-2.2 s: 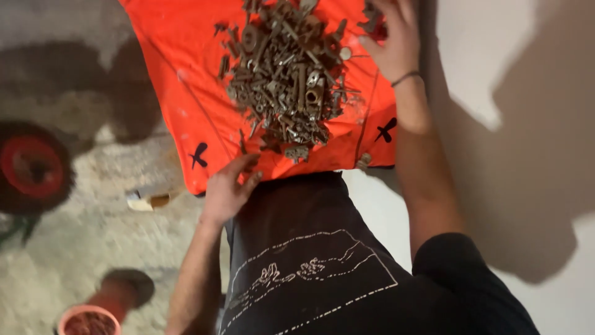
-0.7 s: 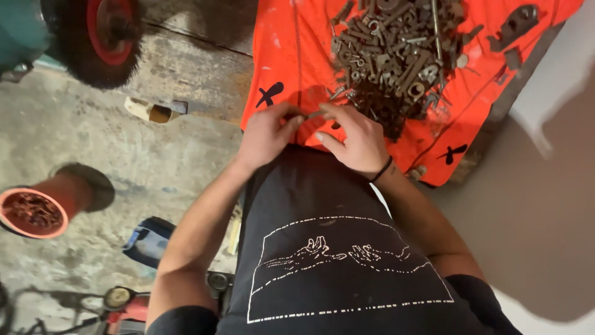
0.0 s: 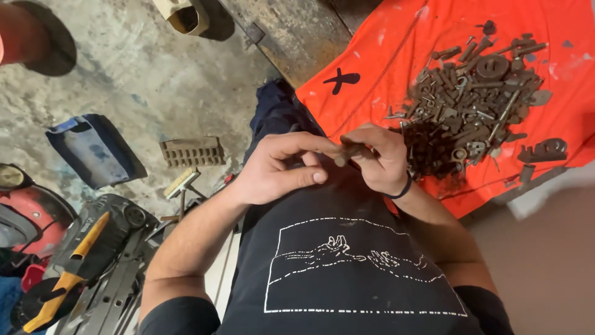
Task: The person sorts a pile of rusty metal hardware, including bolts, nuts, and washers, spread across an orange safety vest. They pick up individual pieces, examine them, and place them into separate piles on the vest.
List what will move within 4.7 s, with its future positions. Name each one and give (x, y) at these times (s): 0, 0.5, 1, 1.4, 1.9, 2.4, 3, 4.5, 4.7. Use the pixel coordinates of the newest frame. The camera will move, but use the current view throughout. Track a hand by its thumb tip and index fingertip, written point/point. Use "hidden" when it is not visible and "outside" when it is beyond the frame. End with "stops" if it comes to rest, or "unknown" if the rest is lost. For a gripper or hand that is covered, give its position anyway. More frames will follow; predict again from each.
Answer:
large rusty bolt: (351, 152) (347, 153) (346, 151) (346, 143) (336, 152) (326, 100) (316, 47) stops
small silver screw: hidden hidden hidden hidden hidden (385, 108) (380, 102) (337, 75) (337, 75)
left hand: (323, 176)/(335, 150) (332, 162)/(336, 145) (334, 151)/(338, 137) (334, 148)/(346, 142) (333, 151)/(343, 138) (302, 50)/(295, 44) (312, 78)/(316, 69) (335, 108)/(344, 92) (339, 112)/(350, 91)
right hand: (348, 150)/(349, 138) (345, 161)/(340, 151) (349, 171)/(335, 166) (360, 161)/(329, 171) (348, 143)/(335, 139) (384, 132)/(395, 111) (376, 106)/(380, 97) (365, 105)/(372, 104) (350, 113)/(354, 106)

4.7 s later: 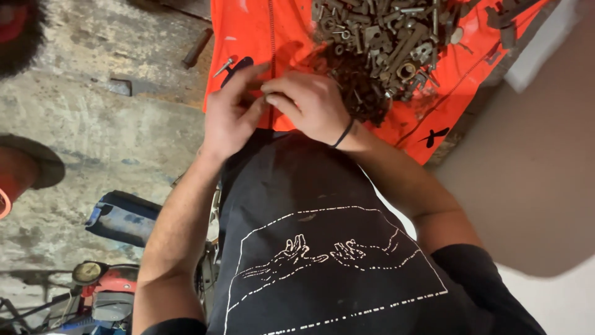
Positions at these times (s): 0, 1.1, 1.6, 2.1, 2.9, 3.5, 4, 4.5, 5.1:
slim rusty bolt: hidden (231, 61) (218, 39) (219, 41) hidden hidden (230, 34) outside outside
short rusty bolt: hidden hidden hidden (226, 65) (249, 70) (249, 70) (249, 70) hidden hidden
left hand: (264, 97)/(262, 70) (234, 78)/(230, 65) (225, 64)/(219, 54) (220, 75)/(219, 62) (213, 60)/(202, 46) (257, 11)/outside (229, 42)/(226, 29) (252, 81)/(240, 43) (238, 83)/(237, 51)
right hand: (272, 94)/(271, 85) (284, 64)/(282, 51) (368, 44)/(370, 27) unknown

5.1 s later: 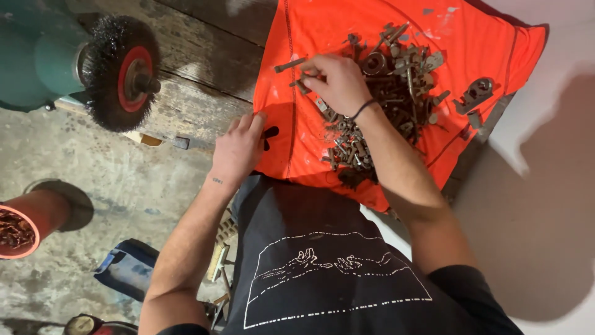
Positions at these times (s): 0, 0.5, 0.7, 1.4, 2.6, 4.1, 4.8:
left hand: (259, 139)/(261, 117) (250, 136)/(253, 114) (250, 132)/(253, 111) (248, 129)/(252, 111) (273, 119)/(279, 103) (277, 101)/(286, 86) (301, 116)/(301, 109)
right hand: (309, 82)/(307, 70) (349, 140)/(346, 130) (351, 147)/(352, 138) (340, 152)/(340, 143) (327, 126)/(333, 103) (383, 125)/(389, 112) (361, 136)/(364, 123)

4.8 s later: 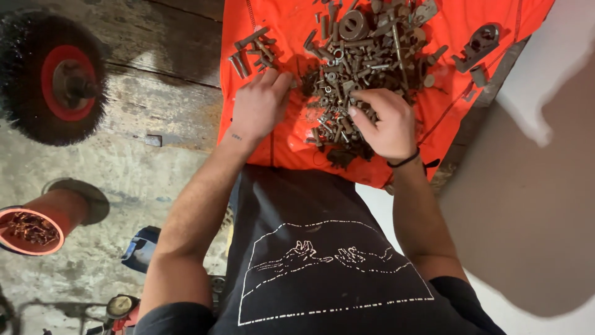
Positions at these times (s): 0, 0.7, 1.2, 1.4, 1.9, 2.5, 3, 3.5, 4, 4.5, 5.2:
small rusty screw: hidden hidden (307, 128) (311, 137) (313, 146) hidden hidden hidden hidden hidden hidden
thin dark screw: hidden hidden hidden hidden hidden hidden hidden (310, 133) (305, 139) (287, 111) (261, 70)
left hand: (287, 91)/(287, 83) (289, 96)/(285, 77) (300, 130)/(299, 123) (302, 140)/(303, 137) (307, 146)/(308, 146) (295, 82)/(292, 71) (286, 84)/(289, 78) (309, 145)/(306, 134) (301, 143)/(298, 138) (270, 92)/(260, 88) (265, 118)/(262, 114)
right hand: (353, 108)/(356, 94) (284, 168)/(279, 153) (307, 135)/(317, 126) (307, 140)/(319, 132) (316, 153)/(322, 151) (323, 136)/(326, 132) (323, 134)/(321, 122) (316, 135)/(318, 130) (316, 134)/(317, 131) (309, 88)/(309, 75) (328, 70)/(329, 54)

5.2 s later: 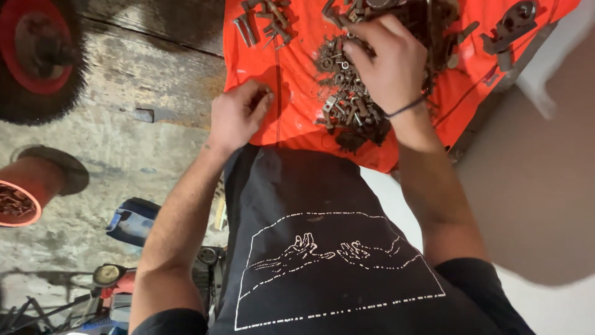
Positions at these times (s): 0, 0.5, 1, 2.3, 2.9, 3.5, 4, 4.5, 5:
rusty metal ring: hidden hidden hidden hidden hidden (322, 127) (321, 134) (320, 140) (314, 145)
left hand: (271, 97)/(267, 93) (272, 97)/(269, 93) (272, 96)/(268, 93) (271, 95)/(267, 91) (305, 128)/(304, 111) (314, 136)/(311, 132) (302, 143)/(294, 143) (314, 145)/(309, 138) (317, 151)/(314, 133)
right hand: (347, 47)/(351, 27) (329, 54)/(332, 44) (327, 50)/(328, 38) (331, 59)/(330, 48) (347, 114)/(350, 110) (335, 120)/(326, 114) (313, 129)/(324, 131) (323, 147)/(325, 140) (318, 150)/(321, 145)

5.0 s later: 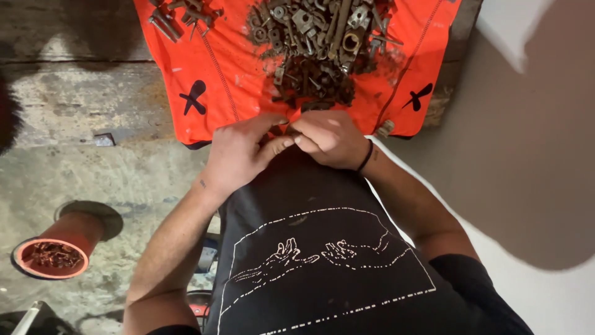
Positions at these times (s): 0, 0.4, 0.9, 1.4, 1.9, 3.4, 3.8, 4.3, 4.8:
rusty metal ring: (290, 133) (268, 107) (241, 75) (214, 43) stops
rusty hex bolt: hidden hidden hidden hidden hidden hidden (252, 94) (250, 116) (223, 89)
left hand: (290, 139)/(284, 121) (286, 137)/(285, 128) (222, 69)/(212, 63) (203, 82)/(200, 81) (216, 88)/(212, 83) (263, 112)/(259, 92) (250, 113)/(261, 100) (247, 125)/(233, 114) (228, 98)/(218, 90)
right hand: (295, 138)/(297, 132) (293, 121)/(302, 128) (291, 129)/(296, 122) (284, 62)/(281, 38) (278, 56)/(279, 46) (287, 43)/(277, 16) (260, 106)/(252, 73) (269, 117)/(269, 99) (269, 87)/(268, 73)

